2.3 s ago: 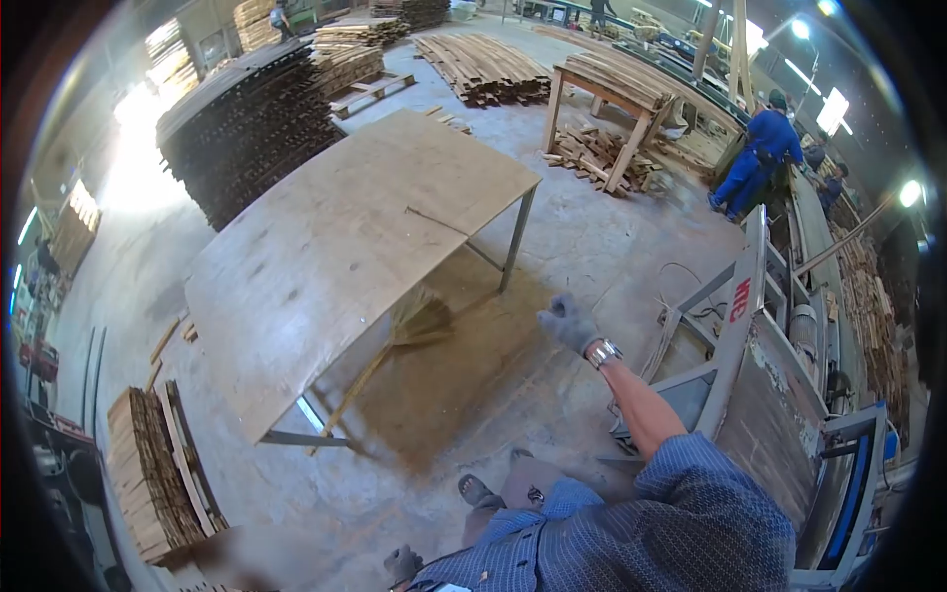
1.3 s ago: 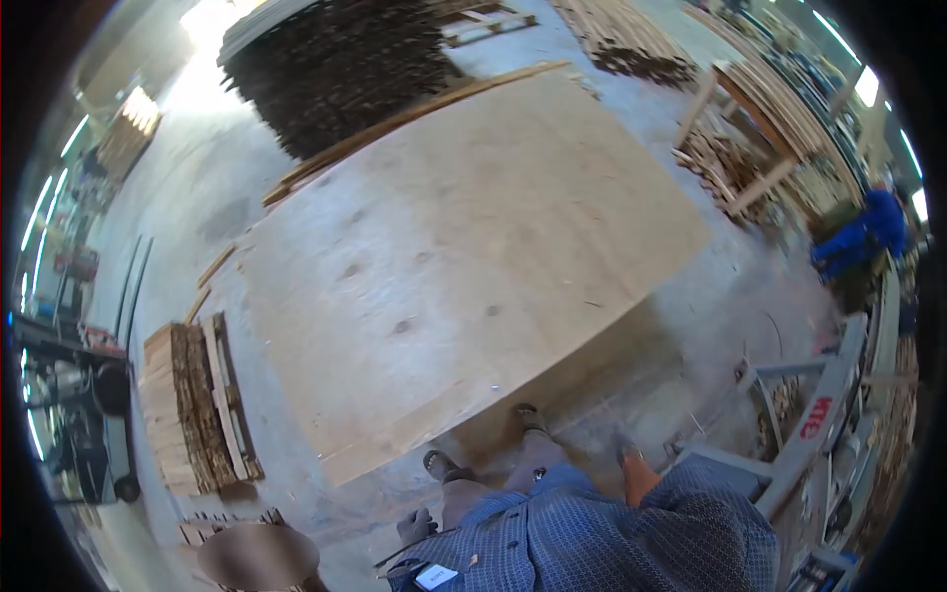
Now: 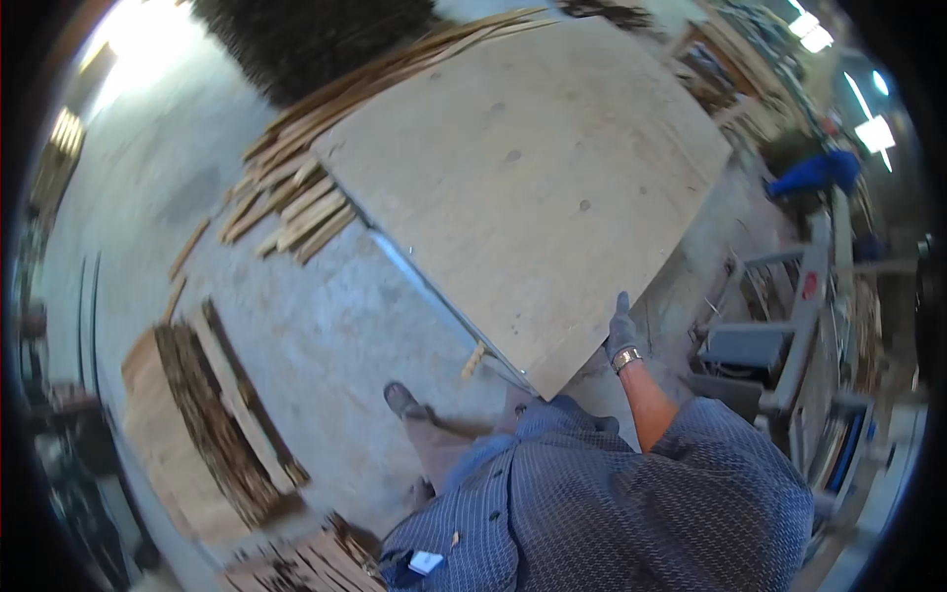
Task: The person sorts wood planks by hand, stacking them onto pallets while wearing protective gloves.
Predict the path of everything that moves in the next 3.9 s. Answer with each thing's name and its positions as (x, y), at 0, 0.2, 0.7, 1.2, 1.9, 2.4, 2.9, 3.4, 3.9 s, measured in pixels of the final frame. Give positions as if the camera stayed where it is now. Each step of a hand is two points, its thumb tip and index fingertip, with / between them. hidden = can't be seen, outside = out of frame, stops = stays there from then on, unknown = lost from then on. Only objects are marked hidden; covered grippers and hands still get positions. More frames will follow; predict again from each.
plywood-topped metal table: (533, 192) (533, 192) (533, 192) (546, 167) (565, 159) (561, 153) (567, 156) (575, 107) (575, 107)
left hand: (434, 476)/(427, 469) (375, 476)/(372, 471) (303, 292)/(318, 301) (322, 145)/(356, 146) (354, 116)/(378, 128) (365, 119)/(393, 122) (326, 207)/(329, 226) (239, 288)/(242, 300) (250, 190)/(251, 202)
right hand: (623, 293)/(602, 299) (593, 326)/(602, 343) (566, 353)/(568, 379) (578, 363)/(554, 382) (589, 342)/(565, 364) (602, 335)/(580, 356) (557, 241)/(565, 256) (302, 164)/(309, 162) (380, 90)/(396, 81)

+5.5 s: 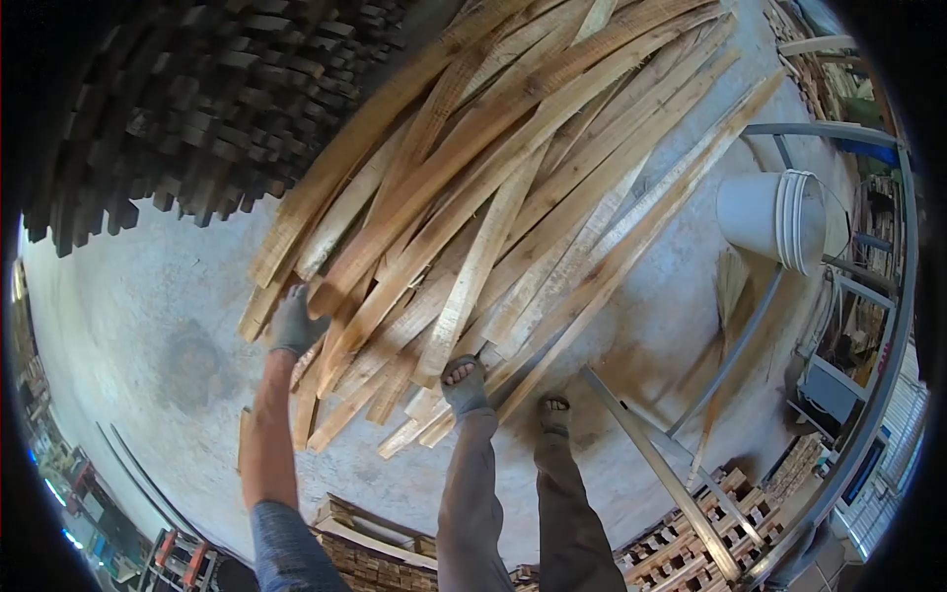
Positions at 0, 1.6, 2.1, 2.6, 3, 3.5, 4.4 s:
long pale wood plank: (496, 170) (616, 148) (646, 266) (656, 426) (641, 545) (669, 553) hidden
long reddish-brown wood plank: (473, 133) (603, 139) (634, 259) (646, 426) (632, 550) (657, 557) hidden
left hand: (325, 313)/(307, 285) (434, 445)/(411, 421) unknown

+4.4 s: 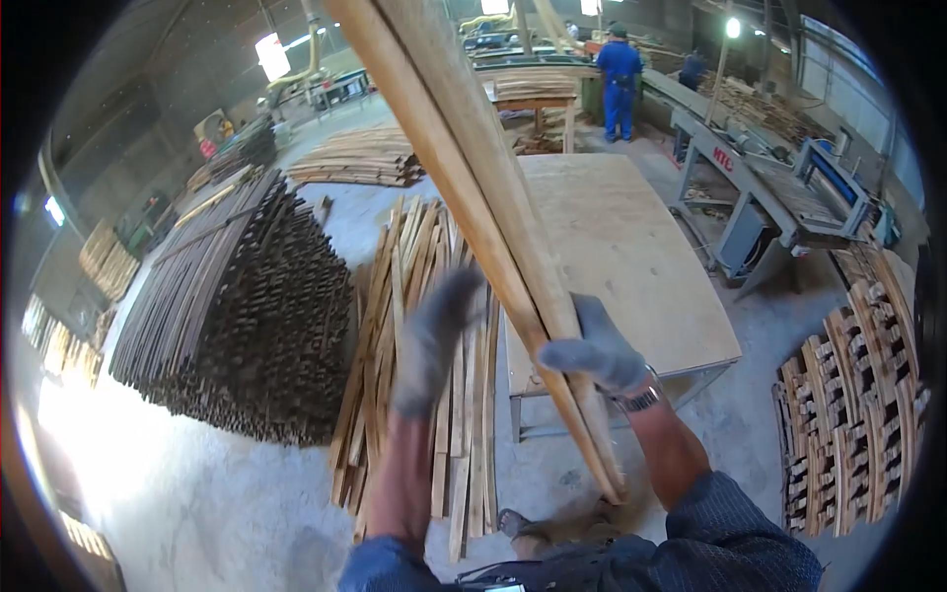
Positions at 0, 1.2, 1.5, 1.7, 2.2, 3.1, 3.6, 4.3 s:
long pale wood plank: (518, 222) (716, 320) (724, 299) (713, 301) (720, 307) (642, 293) (642, 299) (662, 299)
long reddish-brown wood plank: (481, 237) (734, 321) (731, 303) (723, 305) (752, 309) (609, 335) (656, 323) (678, 312)
left hand: (429, 334)/(468, 281) (552, 310)/(547, 313) (623, 297)/(622, 311) (647, 315)/(627, 311) (685, 322)/(669, 293) (695, 329)/(680, 307) (700, 326)/(688, 305) (702, 319)/(679, 298)
right hand: (541, 356)/(521, 313) (706, 332)/(711, 314) (705, 317)/(709, 300) (700, 319)/(703, 301) (714, 324)/(716, 309) (745, 324)/(746, 306) (738, 313)/(735, 301) (762, 291)/(765, 282)

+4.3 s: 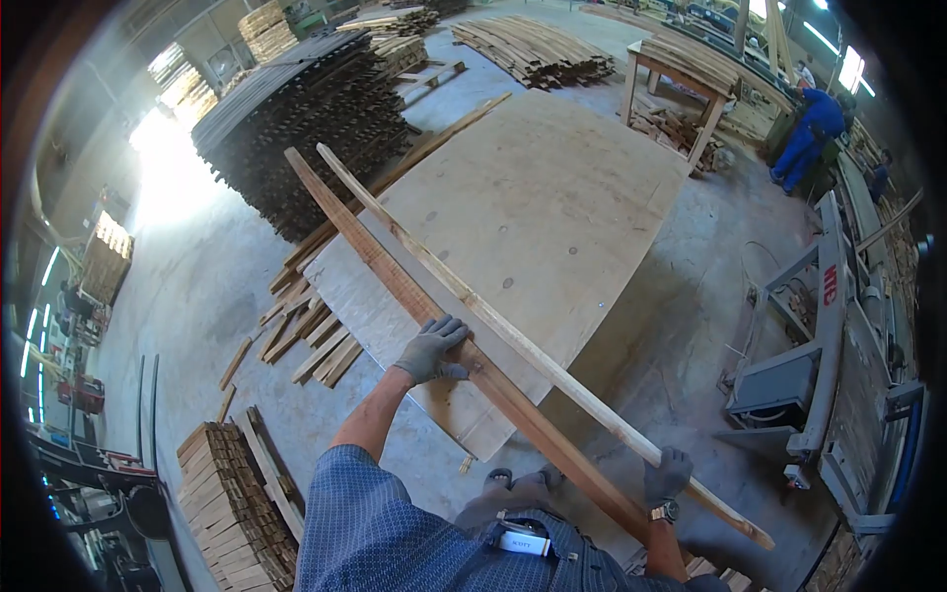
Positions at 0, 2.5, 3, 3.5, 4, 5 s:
long pale wood plank: (496, 323) hidden (741, 345) (738, 339) (689, 299) (773, 366)
long reddish-brown wood plank: (451, 340) (627, 493) (627, 493) (627, 493) (627, 493) (520, 382)

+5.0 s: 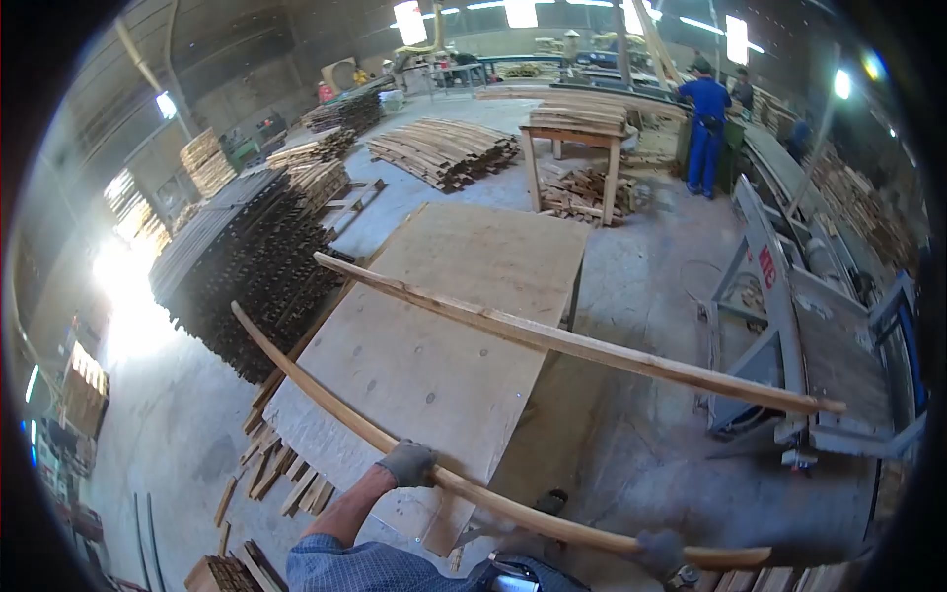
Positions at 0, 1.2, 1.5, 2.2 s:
long pale wood plank: (555, 339) (555, 339) (555, 339) (693, 396)
long reddish-brown wood plank: (451, 482) (731, 325) (728, 349) (720, 365)
left hand: (433, 487)/(428, 467) (573, 301)/(553, 289) (587, 323)/(569, 310) (585, 341)/(572, 330)
right hand: (617, 559)/(642, 550) (738, 342)/(754, 337) (736, 365)/(750, 361) (762, 386)/(752, 398)

